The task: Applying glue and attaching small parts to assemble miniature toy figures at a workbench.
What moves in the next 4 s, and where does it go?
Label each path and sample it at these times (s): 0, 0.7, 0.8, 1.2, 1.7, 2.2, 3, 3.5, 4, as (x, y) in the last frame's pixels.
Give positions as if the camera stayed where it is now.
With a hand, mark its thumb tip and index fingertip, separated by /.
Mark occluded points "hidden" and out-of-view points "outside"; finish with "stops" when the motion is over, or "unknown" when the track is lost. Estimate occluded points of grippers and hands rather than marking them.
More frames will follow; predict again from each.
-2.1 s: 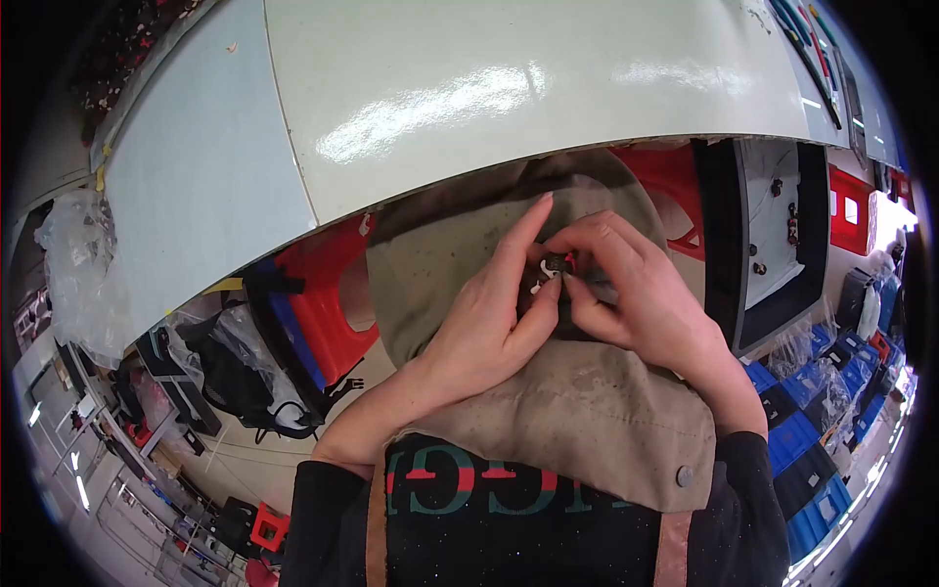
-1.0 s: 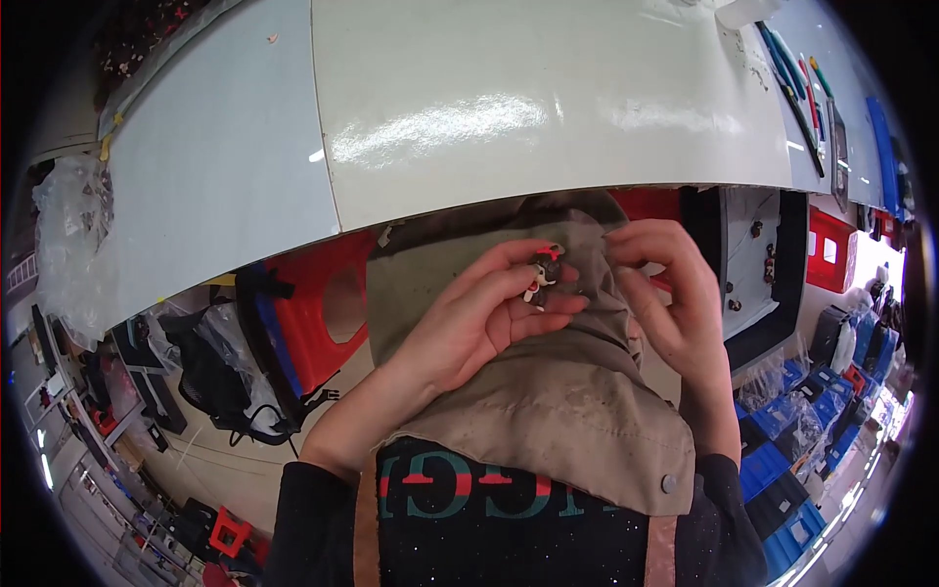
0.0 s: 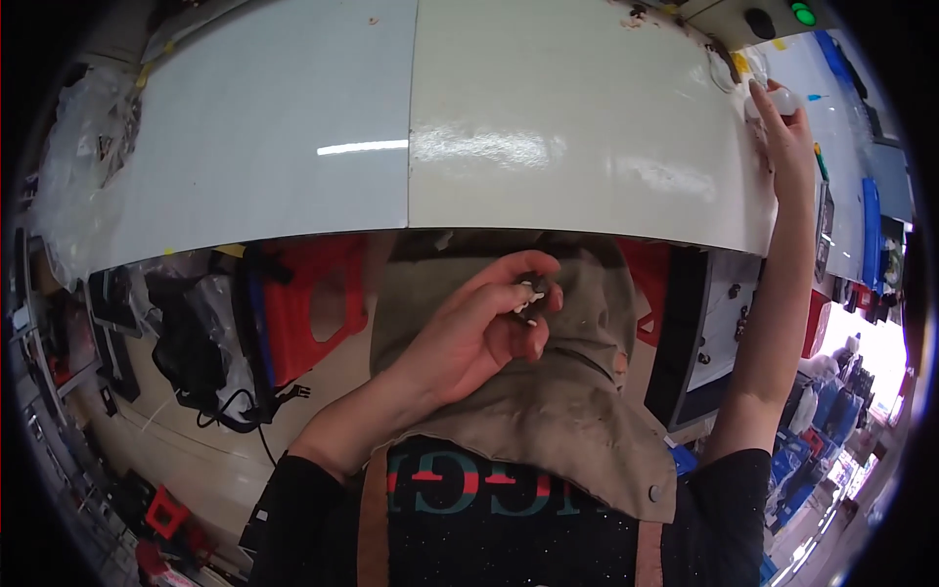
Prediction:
small brown monkey figure with red bow: (530, 296) (534, 297) (539, 298) (545, 302) (562, 300) (563, 301) (565, 313) (570, 305) (577, 315)
white glue bottle with blue needle tip: (772, 104) (787, 255) (756, 301) (687, 333) (669, 330) (721, 305) (762, 144) (748, 142) (748, 142)
left hand: (516, 291)/(549, 265) (526, 289)/(544, 265) (531, 289)/(547, 267) (532, 297)/(551, 266) (545, 299)/(566, 252) (546, 296)/(567, 254) (549, 308)/(574, 263) (560, 304)/(577, 267) (568, 309)/(578, 272)
right hand: (752, 85)/(761, 83) (773, 264)/(771, 225) (717, 316)/(739, 267) (648, 366)/(681, 308) (632, 356)/(658, 309) (684, 334)/(699, 280) (743, 147)/(751, 126) (646, 301)/(651, 260) (596, 331)/(593, 290)

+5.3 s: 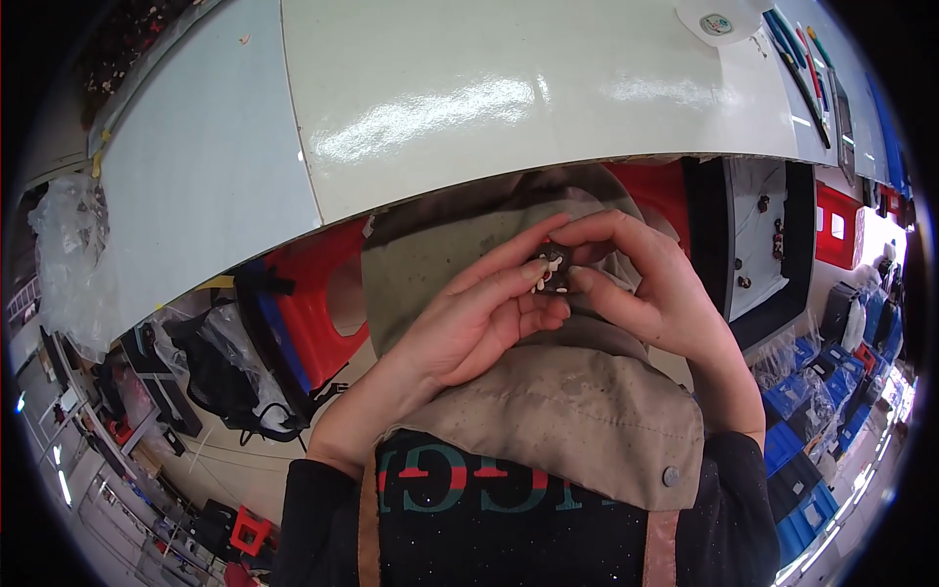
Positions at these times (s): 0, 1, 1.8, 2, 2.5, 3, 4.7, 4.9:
left hand: (534, 263)/(560, 220) (565, 300)/(562, 221) (568, 302)/(560, 239) (559, 300)/(562, 233) (553, 297)/(547, 223) (541, 300)/(543, 222) (547, 302)/(558, 256) (551, 299)/(555, 260)
right hand: (588, 280)/(567, 237) (582, 282)/(589, 236) (594, 280)/(589, 226) (592, 280)/(588, 222) (586, 288)/(573, 233) (576, 283)/(565, 237) (590, 279)/(573, 241) (581, 280)/(571, 248)

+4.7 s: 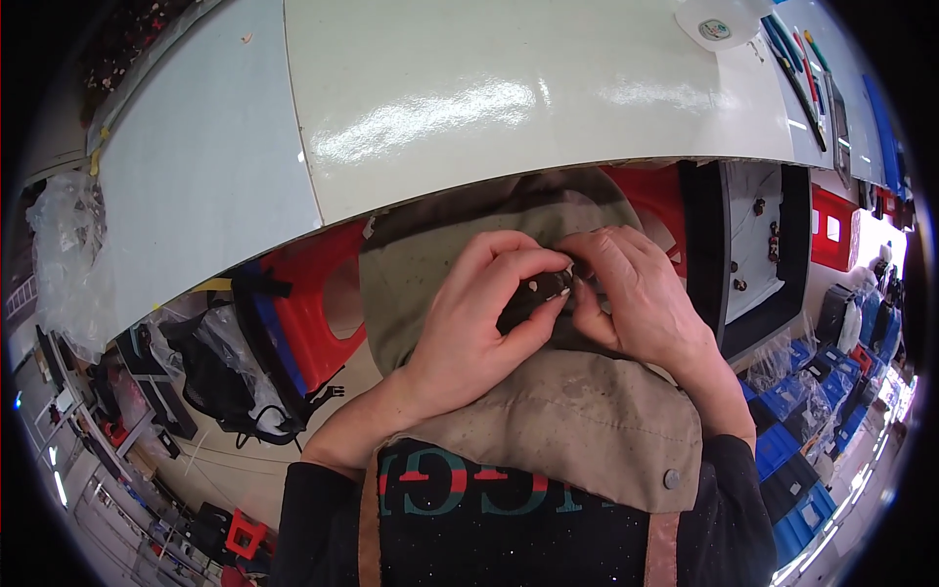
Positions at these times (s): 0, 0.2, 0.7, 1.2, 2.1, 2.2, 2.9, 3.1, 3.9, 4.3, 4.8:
small brown monkey figure with red bow: (553, 282) (552, 285) (560, 268) (554, 273) (553, 278) (555, 275) (533, 273) (514, 265) (524, 263) (540, 264) (534, 267)
white glue bottle with blue needle tip: (722, 21) (722, 21) (722, 21) (722, 21) (722, 21) (722, 21) (722, 21) (722, 21) (751, 262) (704, 285) (662, 290)
left hand: (546, 307)/(557, 261) (550, 304)/(554, 265) (556, 303)/(553, 246) (547, 297)/(557, 248) (544, 302)/(558, 247) (548, 300)/(561, 245) (517, 281)/(543, 235) (493, 270)/(526, 222) (502, 268)/(530, 214) (514, 265)/(541, 215) (511, 262)/(536, 225)
right hand: (588, 284)/(572, 247) (579, 285)/(570, 254) (592, 281)/(582, 246) (585, 291)/(588, 262) (579, 286)/(586, 250) (582, 284)/(588, 247) (801, 122)/(815, 98) (728, 38)/(743, 10) (730, 309)/(728, 225) (692, 328)/(697, 263) (643, 324)/(665, 278)

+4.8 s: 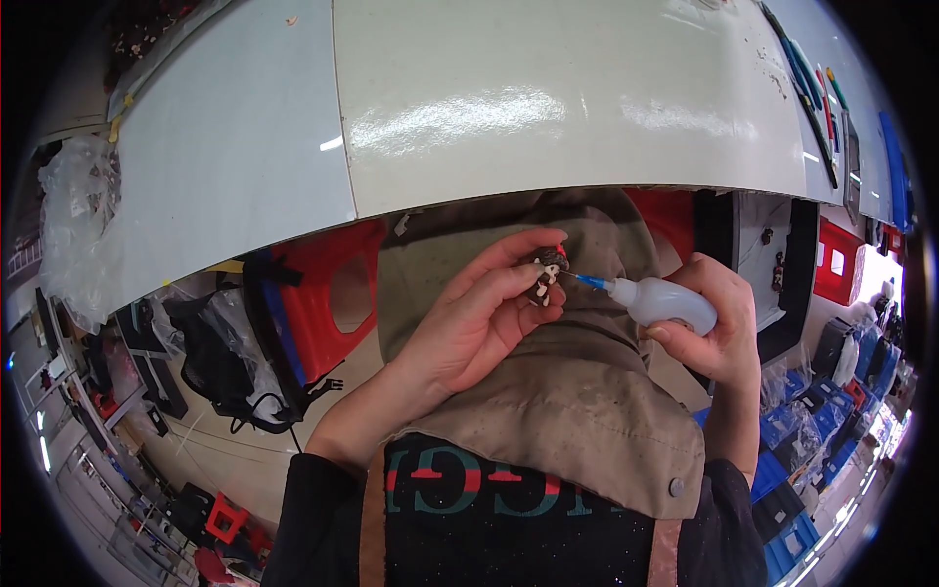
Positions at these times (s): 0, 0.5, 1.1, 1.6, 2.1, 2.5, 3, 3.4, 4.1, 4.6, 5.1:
small brown monkey figure with red bow: (547, 274) (545, 277) (553, 265) (556, 267) (549, 266) (571, 294) (567, 290) (581, 308) (578, 315) (587, 317) (580, 304)
white glue bottle with blue needle tip: (665, 305) (658, 302) (663, 299) (664, 298) (718, 279) (752, 93) (732, 76) stops
left hand: (527, 267)/(551, 235) (530, 271)/(553, 238) (557, 291)/(559, 226) (560, 302)/(559, 230) (543, 284)/(551, 225) (549, 298)/(576, 255) (541, 288)/(568, 249) (557, 317)/(577, 269) (561, 319)/(578, 282) (571, 341)/(583, 280) (585, 337)/(576, 278)
right hand: (645, 336)/(668, 295) (638, 334)/(665, 295) (645, 329)/(670, 294) (646, 324)/(671, 292) (705, 305)/(712, 274) (727, 110)/(742, 74) (598, 323)/(640, 241) (590, 328)/(614, 276) (585, 335)/(617, 304) (589, 334)/(632, 320) (591, 310)/(621, 316)

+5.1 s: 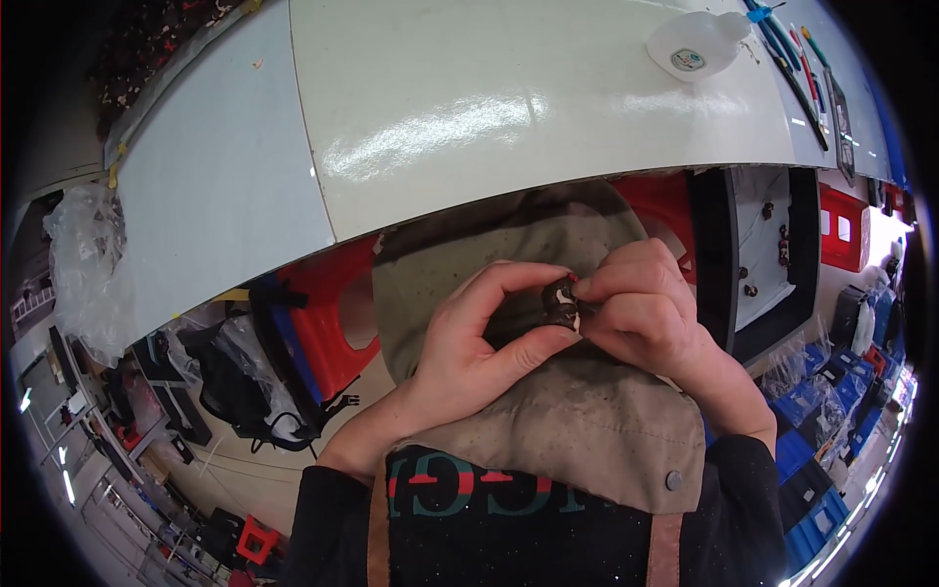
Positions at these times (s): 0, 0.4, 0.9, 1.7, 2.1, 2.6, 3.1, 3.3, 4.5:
small brown monkey figure with red bow: (562, 304) (560, 301) (561, 305) (555, 295) (561, 289) (559, 285) (551, 282) (549, 278) (561, 285)
left hand: (569, 337)/(556, 277) (566, 335)/(553, 274) (558, 341)/(548, 271) (556, 334)/(543, 256) (560, 333)/(552, 259) (560, 319)/(546, 253) (528, 280)/(543, 251) (523, 267)/(548, 244) (549, 307)/(555, 239)
right hand: (578, 308)/(602, 312) (574, 311)/(597, 309) (571, 308)/(591, 312) (567, 303)/(588, 304) (564, 299)/(598, 272) (570, 302)/(583, 273) (563, 298)/(580, 259) (571, 296)/(583, 254) (816, 167)/(840, 124)

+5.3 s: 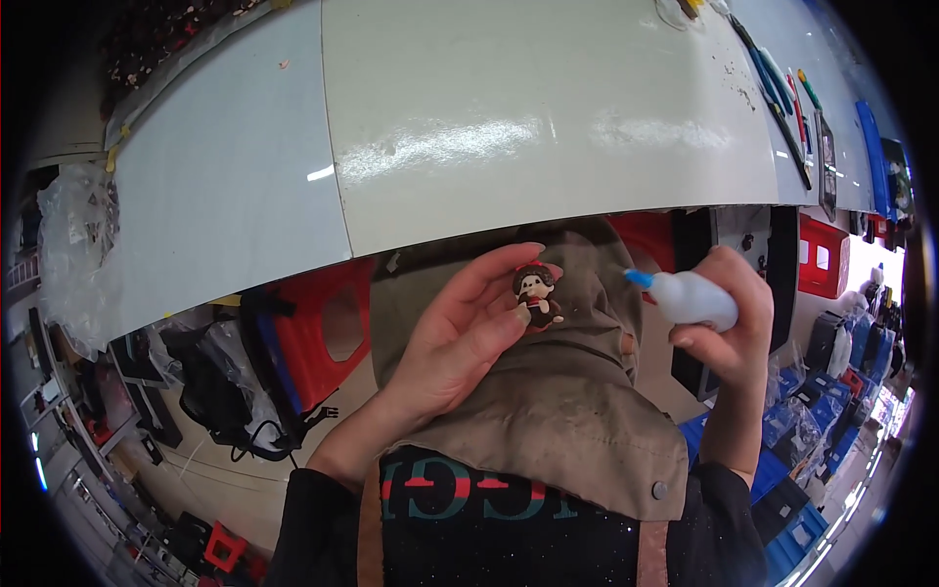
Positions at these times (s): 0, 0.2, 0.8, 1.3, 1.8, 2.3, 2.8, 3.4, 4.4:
small brown monkey figure with red bow: (536, 295) (537, 295) (541, 297) (549, 294) (543, 293) (548, 295) (550, 300) (556, 296) (561, 311)
white glue bottle with blue needle tip: (691, 301) (661, 317) (650, 314) (651, 318) (660, 324) (664, 326) (659, 326) (666, 321) (733, 94)
left hand: (519, 310)/(529, 243) (520, 309)/(529, 245) (523, 311)/(530, 250) (539, 331)/(537, 259) (538, 334)/(534, 258) (540, 337)/(532, 255) (542, 341)/(536, 260) (552, 338)/(549, 262) (541, 307)/(565, 275)
right hand: (661, 337)/(689, 283) (635, 356)/(665, 307) (628, 355)/(658, 306) (627, 351)/(660, 303) (631, 352)/(671, 316) (640, 363)/(674, 318) (636, 362)/(672, 320) (641, 355)/(679, 313) (612, 326)/(643, 269)

